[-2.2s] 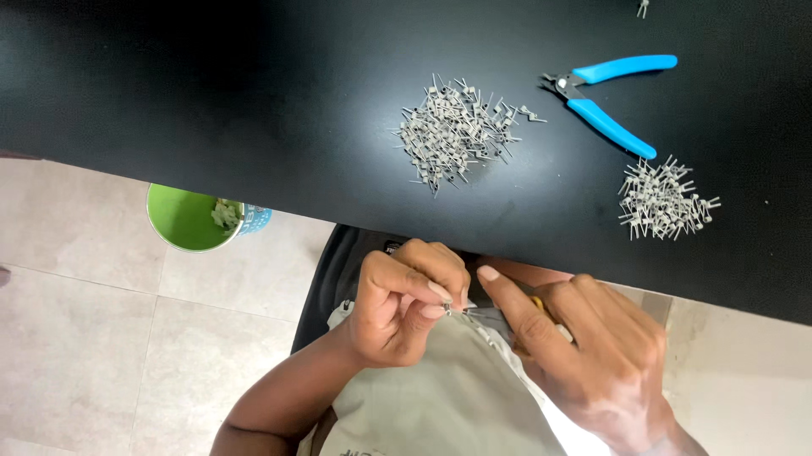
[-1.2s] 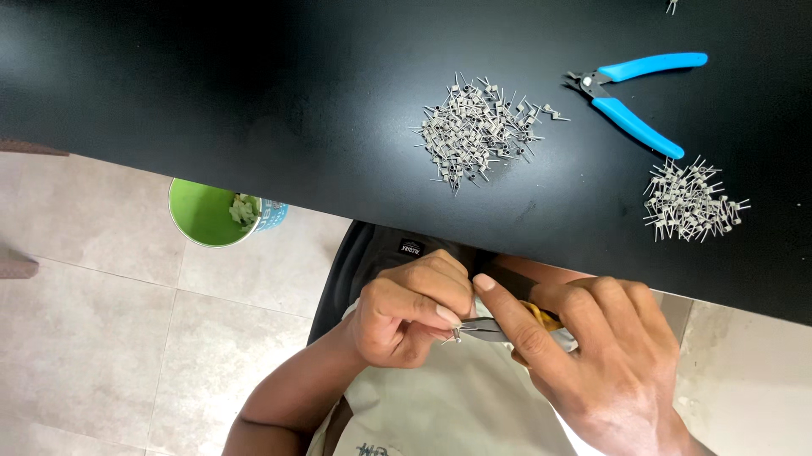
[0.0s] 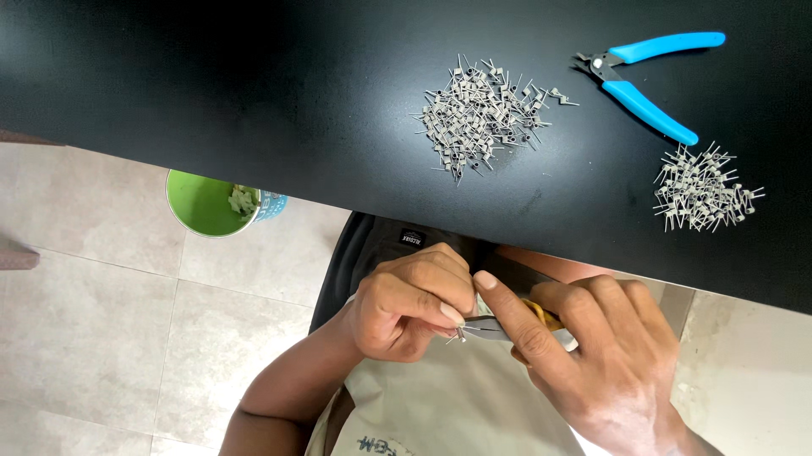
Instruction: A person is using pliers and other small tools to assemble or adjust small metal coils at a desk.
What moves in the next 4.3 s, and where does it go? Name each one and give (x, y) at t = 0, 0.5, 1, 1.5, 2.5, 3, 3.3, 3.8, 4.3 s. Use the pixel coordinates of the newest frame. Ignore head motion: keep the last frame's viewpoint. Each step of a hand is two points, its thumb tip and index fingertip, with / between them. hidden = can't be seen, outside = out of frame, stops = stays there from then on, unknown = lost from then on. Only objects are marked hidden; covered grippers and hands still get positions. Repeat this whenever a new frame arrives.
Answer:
orange-handled needle-nose pliers: (533, 319) (533, 320) (518, 357) (510, 356) (518, 364) (574, 343) (543, 353) (517, 331) (512, 333)
yellow-handled metal rod tool: (450, 332) (454, 332) (459, 337) (459, 335) (434, 381) (411, 286) (438, 272) (473, 286) (468, 291)
small metal coil spring: (459, 332) (462, 331) (462, 331) (461, 332) (439, 377) (455, 304) (477, 263) (502, 283) (495, 287)
left hand: (454, 311)/(457, 327) (452, 308)/(457, 327) (456, 329)/(453, 328) (455, 319)/(453, 322) (438, 368)/(434, 362) (450, 298)/(449, 300) (484, 252)/(463, 277) (501, 270)/(480, 292) (491, 275)/(473, 296)
right hand: (531, 300)/(487, 276) (532, 303)/(487, 277) (537, 321)/(493, 297) (528, 321)/(485, 295) (497, 326)/(480, 325) (529, 340)/(522, 307) (510, 346)/(502, 314) (489, 329)/(489, 301) (484, 328)/(485, 304)

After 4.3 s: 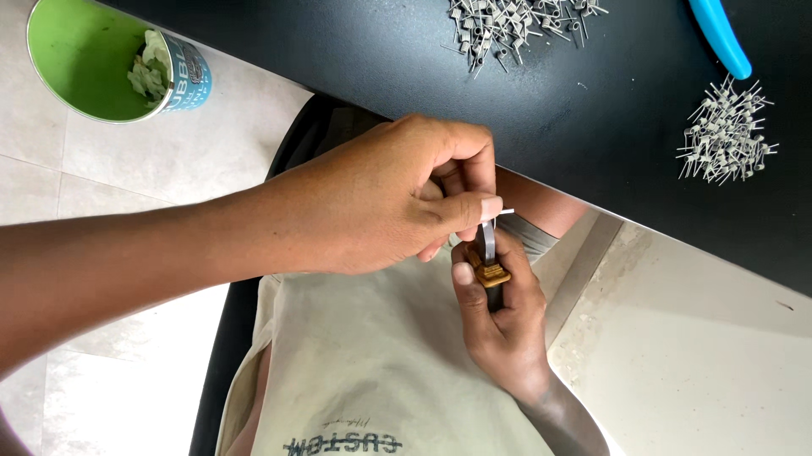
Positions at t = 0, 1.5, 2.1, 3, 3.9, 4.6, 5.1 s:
orange-handled needle-nose pliers: (491, 272) (578, 147) (621, 168) stops
blue-handled wire cutters: (718, 30) (718, 30) outside (800, 139) (797, 148) (756, 156) outside
yellow-handled metal rod tool: (463, 220) (586, 201) (763, 139) outside outside outside outside
small metal coil spring: (490, 218) (627, 156) outside outside outside outside outside
left hand: (496, 203)/(471, 227) (598, 153)/(578, 165) outside/(763, 49) outside outside outside outside
right hand: (463, 266)/(464, 238) (587, 133)/(632, 75) unknown

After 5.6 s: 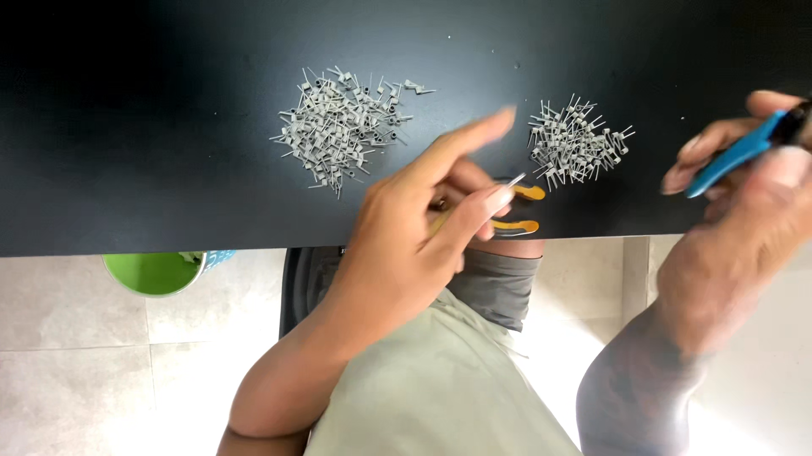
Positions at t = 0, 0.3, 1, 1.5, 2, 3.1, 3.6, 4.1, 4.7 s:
orange-handled needle-nose pliers: (502, 210) (502, 210) (488, 150) (473, 164) (569, 291) (463, 294) (475, 297) (478, 319) (489, 350)
blue-handled wire cutters: (755, 143) (552, 88) (524, 72) stops
yellow-handled metal rod tool: (457, 213) (445, 312) (435, 336) (417, 335) (372, 286) (341, 290) (341, 292) (341, 299) (402, 409)
small metal coil spring: hidden hidden hidden (400, 137) (471, 256) (394, 257) (403, 262) (407, 282) (414, 407)
left hand: (498, 195)/(514, 129) (487, 295)/(487, 324) (469, 335)/(472, 348) (450, 332)/(455, 346) (396, 283)/(430, 235) (364, 287)/(373, 267) (365, 277)/(369, 274) (379, 281)/(384, 302) (402, 397)/(387, 445)
right hand: (774, 146)/(754, 99) (523, 99)/(548, 44) (446, 146)/(417, 121) (436, 152)/(434, 147) (480, 267)/(480, 256) (420, 294)/(415, 256) (419, 302)/(415, 283) (422, 317)/(419, 292) (462, 329)/(433, 334)

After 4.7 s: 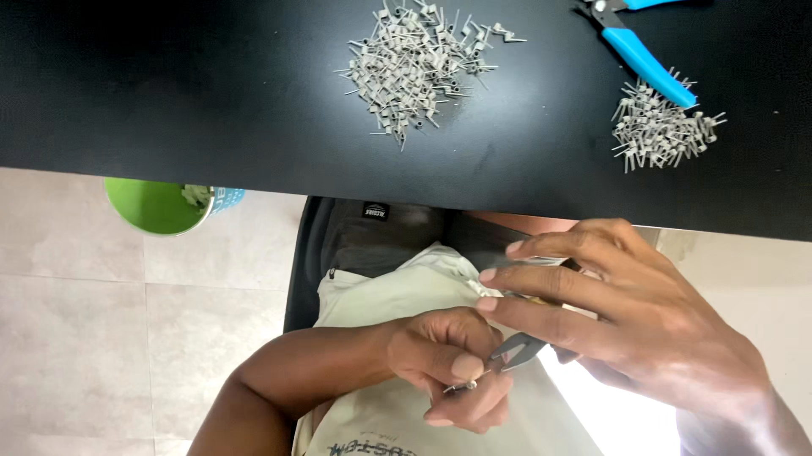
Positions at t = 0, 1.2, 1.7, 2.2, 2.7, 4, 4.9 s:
orange-handled needle-nose pliers: (535, 332) (520, 287) (541, 279) (549, 278) (553, 269) (506, 300) (496, 276)
yellow-handled metal rod tool: (462, 384) (448, 256) (455, 260) (451, 275) (464, 261) (411, 280) (406, 297)
small metal coil spring: (473, 383) (487, 237) (486, 237) (490, 244) (483, 224) (431, 281) (414, 296)
left hand: (469, 372)/(440, 418) (469, 240)/(478, 253) (468, 226)/(474, 271) (481, 226)/(477, 289) (453, 241)/(476, 226) (405, 275)/(415, 274) (396, 289)/(412, 294)
right hand: (527, 308)/(498, 310) (493, 265)/(487, 237) (505, 259)/(501, 242) (532, 253)/(505, 241) (544, 244)/(509, 235) (525, 266)/(472, 238) (487, 254)/(435, 236)

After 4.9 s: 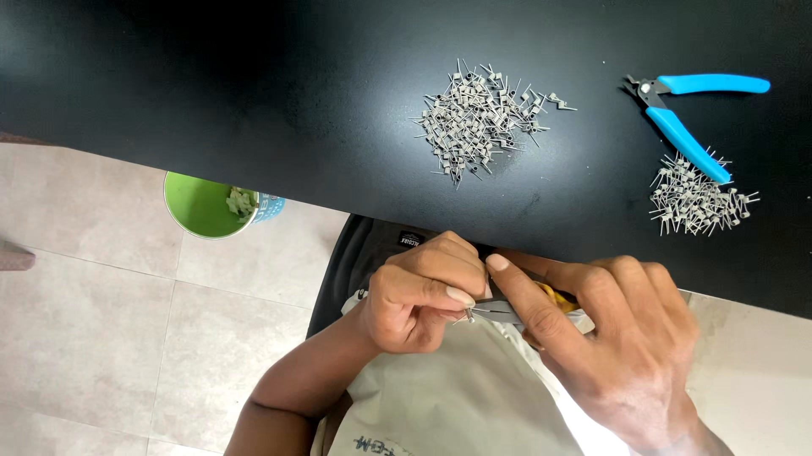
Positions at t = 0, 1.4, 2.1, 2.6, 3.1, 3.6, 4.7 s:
orange-handled needle-nose pliers: (548, 301) (513, 343) (514, 346) (546, 337) (511, 330) (501, 326) (509, 337)
yellow-handled metal rod tool: (462, 310) (462, 317) (431, 352) (414, 289) (457, 269) (454, 281) (450, 285)
small metal coil spring: (469, 310) (465, 314) (435, 350) (453, 326) (482, 269) (483, 280) (482, 287)
left hand: (454, 301)/(466, 309) (454, 304)/(454, 310) (428, 338)/(429, 339) (450, 313)/(454, 312) (487, 257)/(468, 281) (478, 268)/(457, 287) (476, 279)/(453, 296)
right hand: (541, 281)/(495, 259) (527, 309)/(491, 278) (501, 322)/(481, 308) (532, 309)/(507, 299) (487, 332)/(481, 294) (476, 326)/(472, 295) (481, 331)/(480, 303)

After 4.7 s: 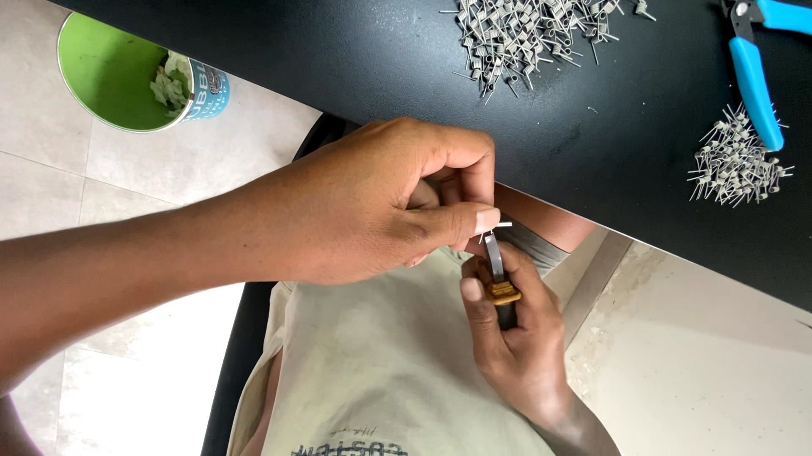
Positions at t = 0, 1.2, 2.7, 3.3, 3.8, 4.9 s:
orange-handled needle-nose pliers: (502, 291) (757, 179) (693, 278) (527, 271) (526, 270) (546, 277)
yellow-handled metal rod tool: (459, 227) (518, 281) (512, 236) (464, 225) (469, 208) (479, 233)
small metal coil spring: hidden hidden hidden (516, 210) (514, 201) (531, 222)
left hand: (497, 222)/(463, 242) (581, 292)/(523, 317) (560, 254)/(578, 211) (503, 230)/(513, 215) (497, 216)/(509, 193) (535, 223)/(523, 232)
right hand: (472, 281)/(472, 248) (715, 141)/(761, 149) (632, 266)/(700, 245) (501, 262)/(509, 216) (496, 260)/(499, 225) (512, 263)/(507, 246)

